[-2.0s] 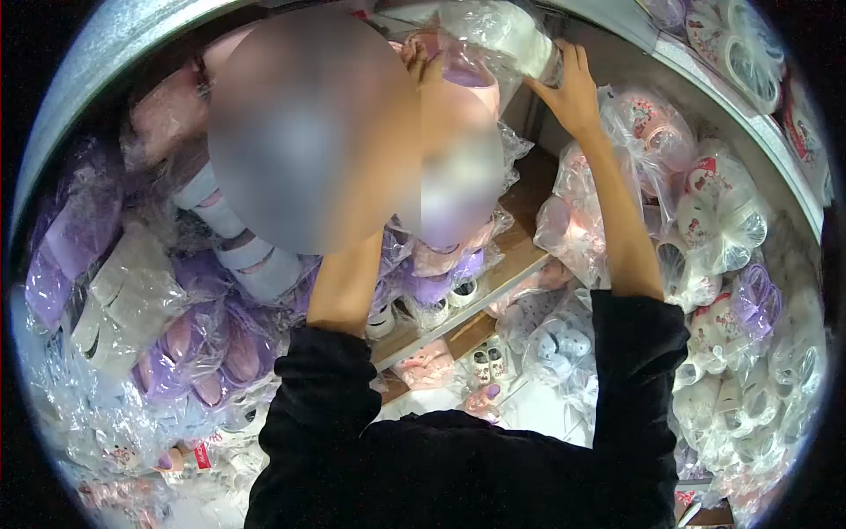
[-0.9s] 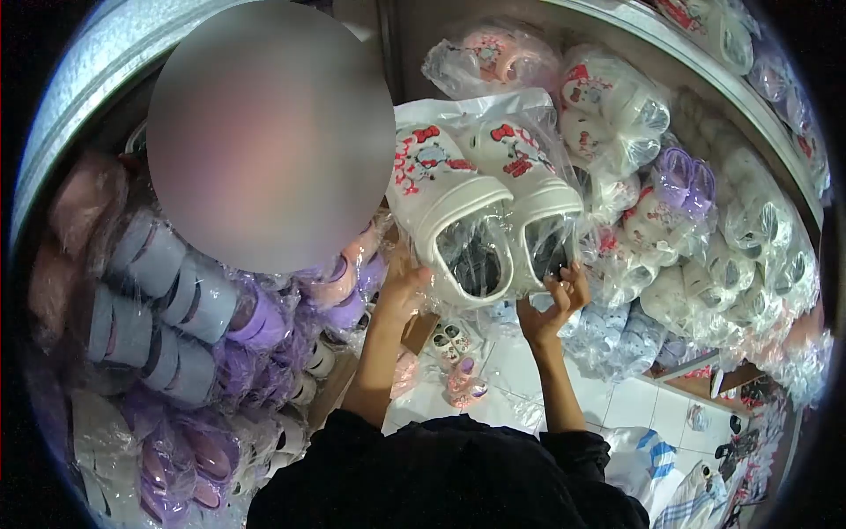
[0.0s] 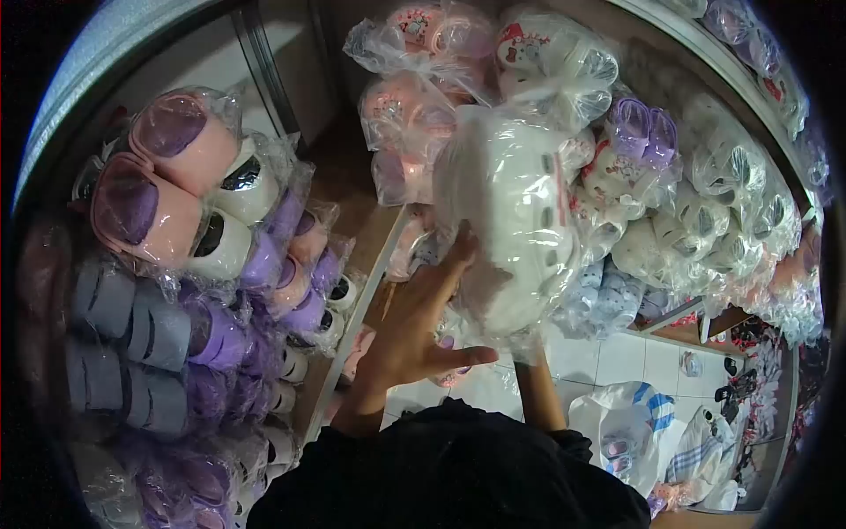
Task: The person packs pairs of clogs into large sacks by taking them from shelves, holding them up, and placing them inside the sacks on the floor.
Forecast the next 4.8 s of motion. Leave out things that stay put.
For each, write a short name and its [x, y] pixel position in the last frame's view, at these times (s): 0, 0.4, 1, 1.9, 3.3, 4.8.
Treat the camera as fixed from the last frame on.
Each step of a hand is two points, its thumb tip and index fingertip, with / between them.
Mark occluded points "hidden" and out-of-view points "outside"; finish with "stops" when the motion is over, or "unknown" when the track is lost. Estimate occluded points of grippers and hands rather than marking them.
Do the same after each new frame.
white cartoon clogs in clear bag: [513, 222] [527, 239] [560, 253] [576, 345] outside outside
left hand: [498, 353]/[473, 253] [498, 345]/[517, 314] [548, 343]/[535, 266] [502, 368]/[512, 346] outside outside
right hand: [534, 274]/[515, 259] [481, 322]/[484, 282] unknown

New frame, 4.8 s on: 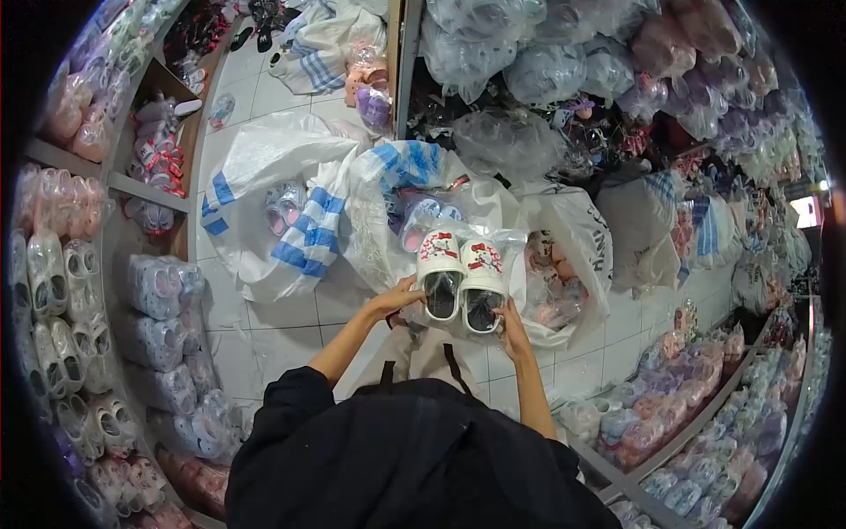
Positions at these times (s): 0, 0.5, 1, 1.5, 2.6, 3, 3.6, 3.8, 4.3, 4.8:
white cartoon clogs in clear bag: [461, 276] [445, 237] [427, 206] [403, 215] hidden hidden hidden hidden hidden hidden
white sack with light blue rim: [426, 218] [426, 218] [429, 229] [420, 222] [411, 227] stops
left hand: [422, 297]/[425, 280] [417, 245]/[417, 248] [388, 234]/[382, 223] [365, 234]/[348, 223] [412, 268]/[387, 247] [350, 305]/[296, 281] [270, 486]/[241, 500] unknown
right hand: [497, 311]/[505, 293] [472, 256]/[479, 253] [448, 219]/[458, 216] [421, 227]/[429, 218] [424, 271]/[426, 244] [384, 289]/[374, 242] [283, 471]/[247, 458] [268, 503]/[237, 498] outside outside

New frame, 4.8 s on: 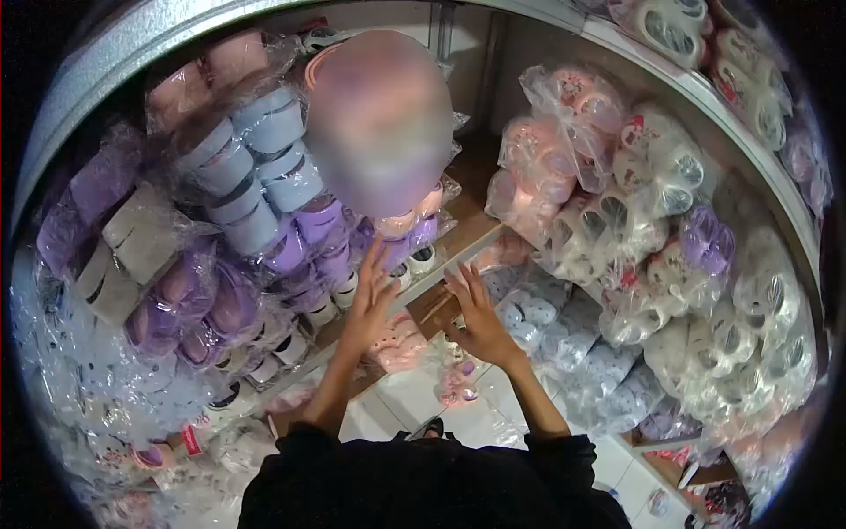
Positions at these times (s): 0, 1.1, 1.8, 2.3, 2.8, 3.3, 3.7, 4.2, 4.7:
bagged pink clogs with purple insoles: [364, 73] [380, 79] [523, 126] [525, 203] [550, 224] [586, 288] [559, 363] [546, 489] outside
left hand: [397, 284]/[377, 240] [341, 142]/[358, 132] [458, 201]/[423, 154] [466, 231]/[451, 197] [475, 238]/[498, 240] [524, 267]/[559, 276] [515, 349]/[528, 367] [492, 438]/[487, 451] [553, 508]/[547, 516]
right hand: [444, 323]/[452, 276] [434, 107]/[435, 71] [575, 168]/[598, 150] [586, 253]/[582, 240] [548, 288]/[586, 274] [543, 365]/[567, 344] [575, 435]/[592, 425] [481, 518]/[506, 509] outside

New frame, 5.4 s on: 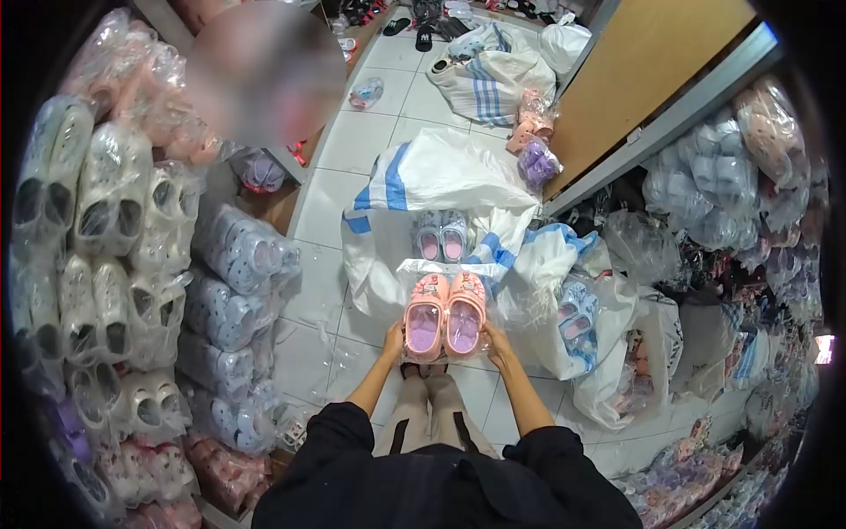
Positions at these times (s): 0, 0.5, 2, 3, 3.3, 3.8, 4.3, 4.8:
bagged pink clogs with purple insoles: [444, 315] [438, 219] [385, 250] stops
large white sack with blue stripes: [439, 222] [439, 222] [434, 233] [434, 235] [477, 256] [478, 284] [475, 269] [464, 255]
left hand: [400, 321]/[409, 322] [403, 263]/[402, 259] [404, 314]/[390, 322] [385, 283]/[394, 285] [432, 294]/[433, 295] [408, 386]/[396, 383] [441, 326]/[431, 306] [469, 310]/[464, 293]
right hand: [485, 320]/[479, 325] [477, 269]/[486, 257] [431, 274]/[439, 273] [526, 316]/[518, 322] [631, 346]/[625, 343] [586, 365]/[577, 368] [566, 334]/[588, 323] [475, 293]/[472, 270]

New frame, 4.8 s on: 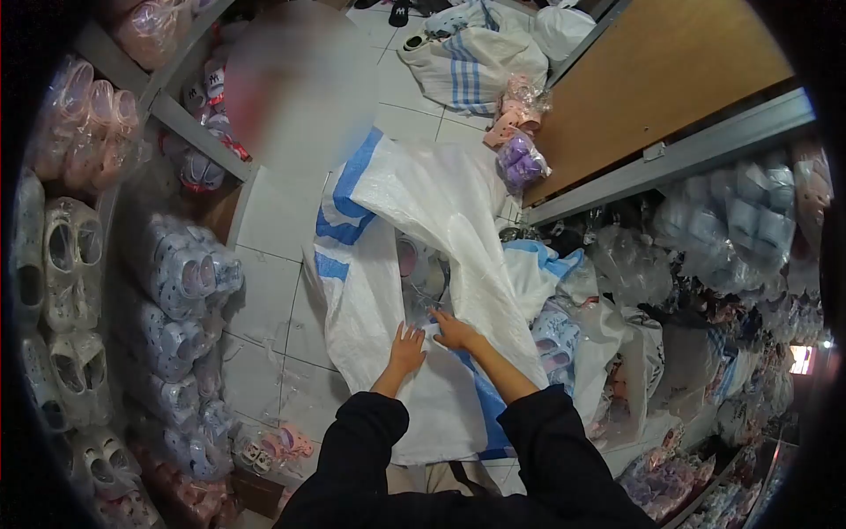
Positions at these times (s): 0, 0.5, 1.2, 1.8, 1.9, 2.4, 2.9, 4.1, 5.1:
large white sack with blue stripes: [423, 284] [419, 232] [422, 223] [282, 420] stops
left hand: [427, 355]/[423, 333] [278, 221]/[272, 191] [380, 302]/[369, 292] [391, 427]/[367, 388] [378, 450]/[349, 411] outside outside unknown
right hand: [435, 339]/[433, 308] [556, 154]/[565, 109] [448, 282]/[454, 273] [415, 409]/[403, 362] [390, 430]/[370, 385] outside outside unknown

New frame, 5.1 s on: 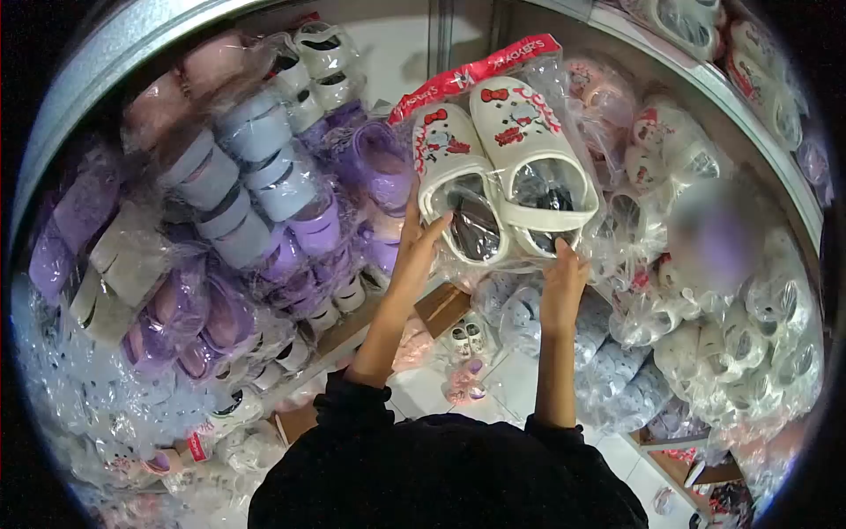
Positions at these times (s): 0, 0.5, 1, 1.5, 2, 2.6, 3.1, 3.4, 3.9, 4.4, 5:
white clogs in red-header bag: [500, 169] [527, 264] [538, 355] [527, 413] [503, 461] [536, 508] [564, 509] stops
left hand: [450, 219]/[424, 185] [482, 307]/[484, 269] [482, 358]/[489, 333] [512, 388]/[534, 378] [529, 416]/[524, 419] [577, 474]/[571, 467] [594, 481]/[605, 472] [573, 479]/[585, 471] [561, 470]/[578, 460] [563, 377]/[587, 357] [414, 263]/[420, 237]
right hand: [559, 245]/[562, 241] [569, 355]/[581, 323] [603, 468]/[590, 419] [534, 450]/[560, 449] [503, 467]/[506, 472] [551, 520]/[544, 515] outside [553, 526]/outside [547, 495]/[556, 513] [575, 403]/[608, 410] [433, 256]/[462, 240]

